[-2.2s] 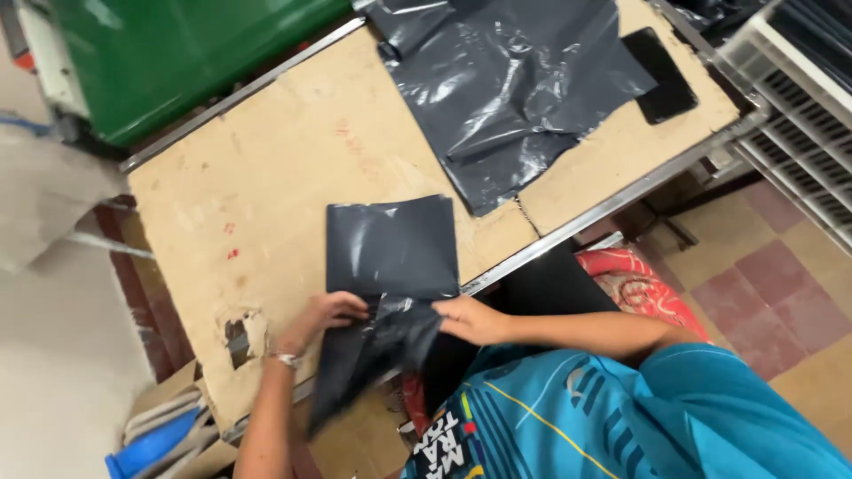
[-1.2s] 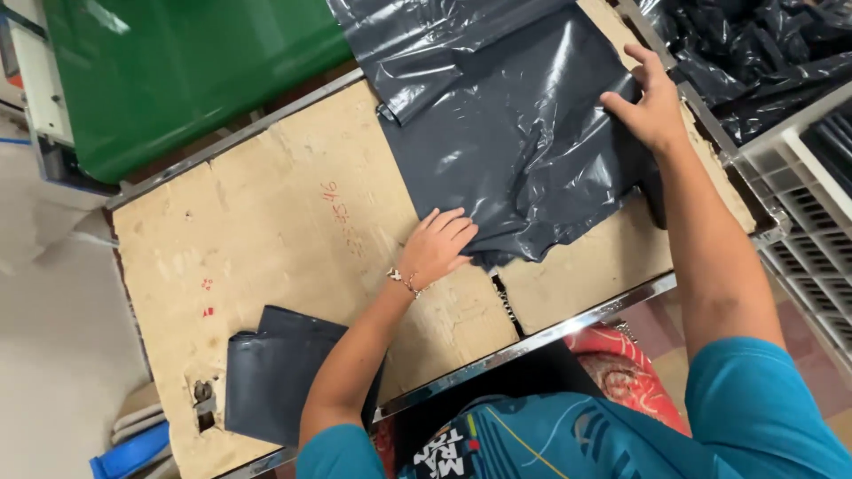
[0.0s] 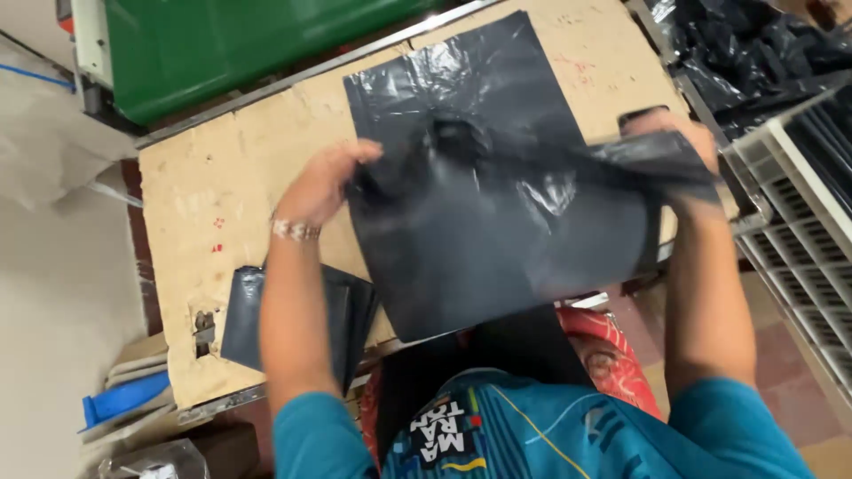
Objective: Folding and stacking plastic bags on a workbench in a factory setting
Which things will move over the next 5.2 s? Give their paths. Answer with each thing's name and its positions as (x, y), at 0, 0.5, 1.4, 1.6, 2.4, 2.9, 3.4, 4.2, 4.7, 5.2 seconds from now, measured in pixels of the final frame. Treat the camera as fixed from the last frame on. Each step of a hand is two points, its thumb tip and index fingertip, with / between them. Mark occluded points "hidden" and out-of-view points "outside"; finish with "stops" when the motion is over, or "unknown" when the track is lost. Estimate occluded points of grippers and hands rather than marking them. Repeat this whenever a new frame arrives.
dark gray plastic bag: (286, 323) (286, 323) (286, 323) (286, 323) (286, 323) (286, 323) (286, 323) (310, 324) (291, 396) hidden
dark gray plastic bag: (499, 200) (468, 159) (469, 167) (479, 201) (495, 220) (548, 214) (566, 223) (409, 278) (294, 319) (304, 318)
left hand: (351, 171)/(380, 156) (366, 116)/(347, 102) (377, 145)/(411, 146) (334, 171)/(347, 159) (450, 312)/(436, 305) (492, 153)/(501, 203) (525, 193)/(518, 179) (233, 325)/(232, 320) (178, 371)/(220, 323) (282, 303)/(235, 293)
right hand: (628, 147)/(629, 145) (560, 76)/(567, 79) (527, 64)/(533, 61) (579, 176)/(583, 180) (512, 289)/(493, 254) (565, 281)/(558, 300) (588, 266)/(584, 266) unknown

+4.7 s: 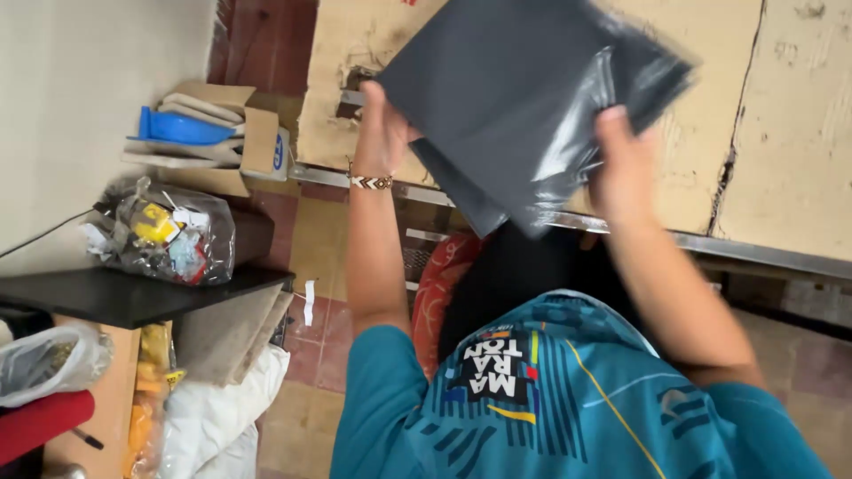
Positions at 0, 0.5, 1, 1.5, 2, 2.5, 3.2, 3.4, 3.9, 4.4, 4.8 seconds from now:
dark gray plastic bag: (532, 100) (516, 112) (545, 141) outside outside outside outside outside outside hidden hidden
left hand: (375, 88)/(419, 65) (473, 88)/(438, 44) (532, 73)/(517, 54) outside outside outside unknown
right hand: (617, 110)/(605, 103) (471, 226)/(473, 163) (594, 166)/(632, 104) outside outside outside outside outside (696, 120)/(735, 77) (672, 126)/(717, 79) (673, 122)/(717, 79)

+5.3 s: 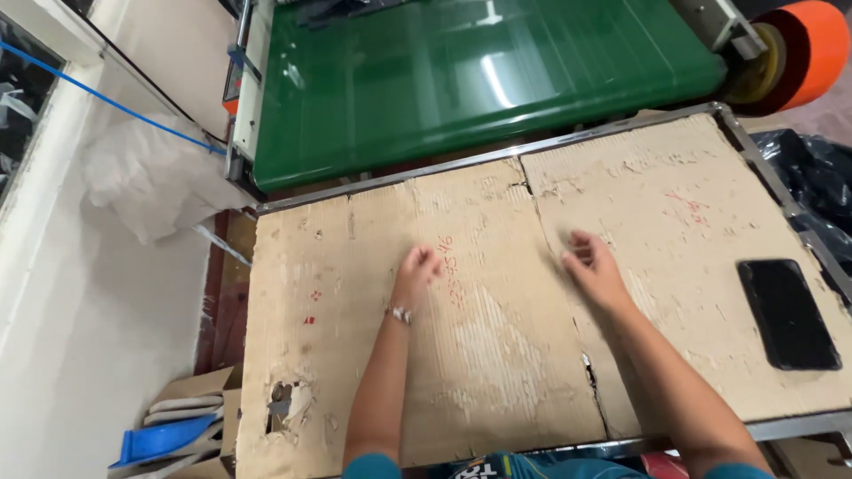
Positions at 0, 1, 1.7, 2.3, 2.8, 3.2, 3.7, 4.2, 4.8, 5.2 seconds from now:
dark gray plastic bag: (349, 9) (368, 154) (358, 379) (384, 304) (403, 311) (408, 301) (404, 362) (412, 362) (421, 359) (431, 371)
dark gray plastic bag: hidden (601, 133) (627, 205) stops
left hand: (435, 255)/(434, 259) (351, 253)/(357, 258) (316, 402)/(308, 395) (316, 406)/(314, 417) (427, 318)/(413, 299) (362, 273)/(384, 266) (295, 325)/(305, 320) (399, 330)/(381, 303) outside/(363, 476) (350, 375)/(358, 365)
right hand: (558, 258)/(570, 235) (608, 257)/(593, 266) (519, 397)/(512, 380) (501, 342)/(520, 297) (471, 228)/(466, 196) (446, 206)/(443, 195) (494, 364)/(486, 362) (371, 352)/(376, 313) (402, 475)/(389, 430) (477, 417)/(476, 412)

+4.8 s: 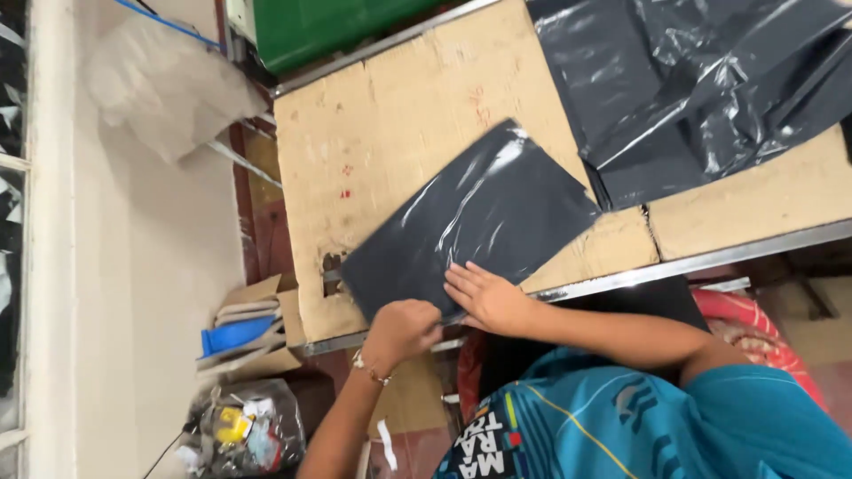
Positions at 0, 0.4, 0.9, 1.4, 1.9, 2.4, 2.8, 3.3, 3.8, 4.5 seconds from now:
dark gray plastic bag: (473, 220) (479, 242) (419, 264) stops
dark gray plastic bag: (686, 87) (686, 87) (648, 70) (663, 59) (670, 40) (665, 48) (699, 108) (656, 159) (604, 142) (614, 131)
left hand: (444, 335)/(429, 331) (402, 252)/(407, 246) (554, 160)/(544, 145) (721, 123)/(701, 107) (665, 243)/(672, 182) (666, 227)/(629, 172) (579, 291)/(612, 264) (510, 77)/(521, 63) (509, 110)/(497, 117) (554, 82)/(591, 82)
right hand: (464, 327)/(448, 290) (531, 276)/(527, 276) (810, 27)/(825, 15) (839, 14)/(829, 43) (823, 11)/outside (818, 75)/(811, 32) outside outside (700, 24)/(714, 24) outside

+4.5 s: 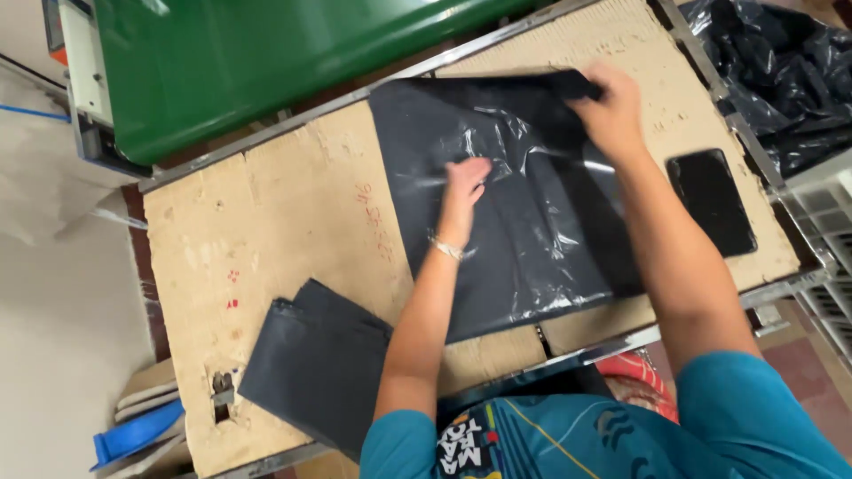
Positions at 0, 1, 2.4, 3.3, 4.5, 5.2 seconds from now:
dark gray plastic bag: (319, 366) (319, 366) (319, 366) (330, 460) hidden hidden
dark gray plastic bag: (513, 206) (533, 260) (602, 309) (356, 380) (395, 399) outside
left hand: (446, 170)/(484, 163) (478, 357)/(469, 345) (534, 369)/(511, 354) (209, 422)/(254, 370) (350, 366)/(344, 349) outside
right hand: (574, 96)/(576, 94) (582, 346)/(567, 290) (642, 283)/(652, 246) (398, 400)/(408, 358) (432, 422)/(439, 353) outside

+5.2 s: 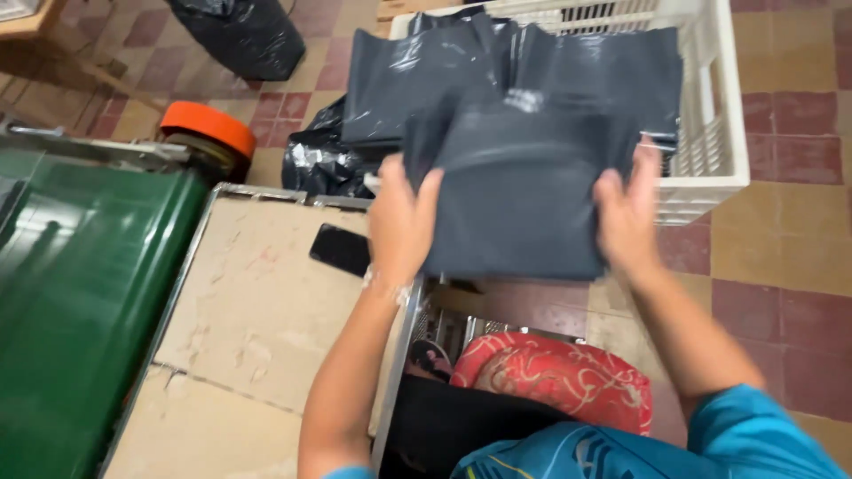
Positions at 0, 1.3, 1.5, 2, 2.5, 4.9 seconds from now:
dark gray plastic bag: (519, 186) (578, 78) (578, 78) (578, 78) (578, 78) hidden
left hand: (433, 170)/(404, 156) (464, 269)/(450, 250) (326, 381)/(314, 375) outside/(245, 478) outside outside
right hand: (605, 174)/(628, 136) (575, 127)/(573, 89) (466, 303)/(419, 258) (232, 326)/(126, 261) (449, 145)/(420, 75) (298, 316)/(270, 279)

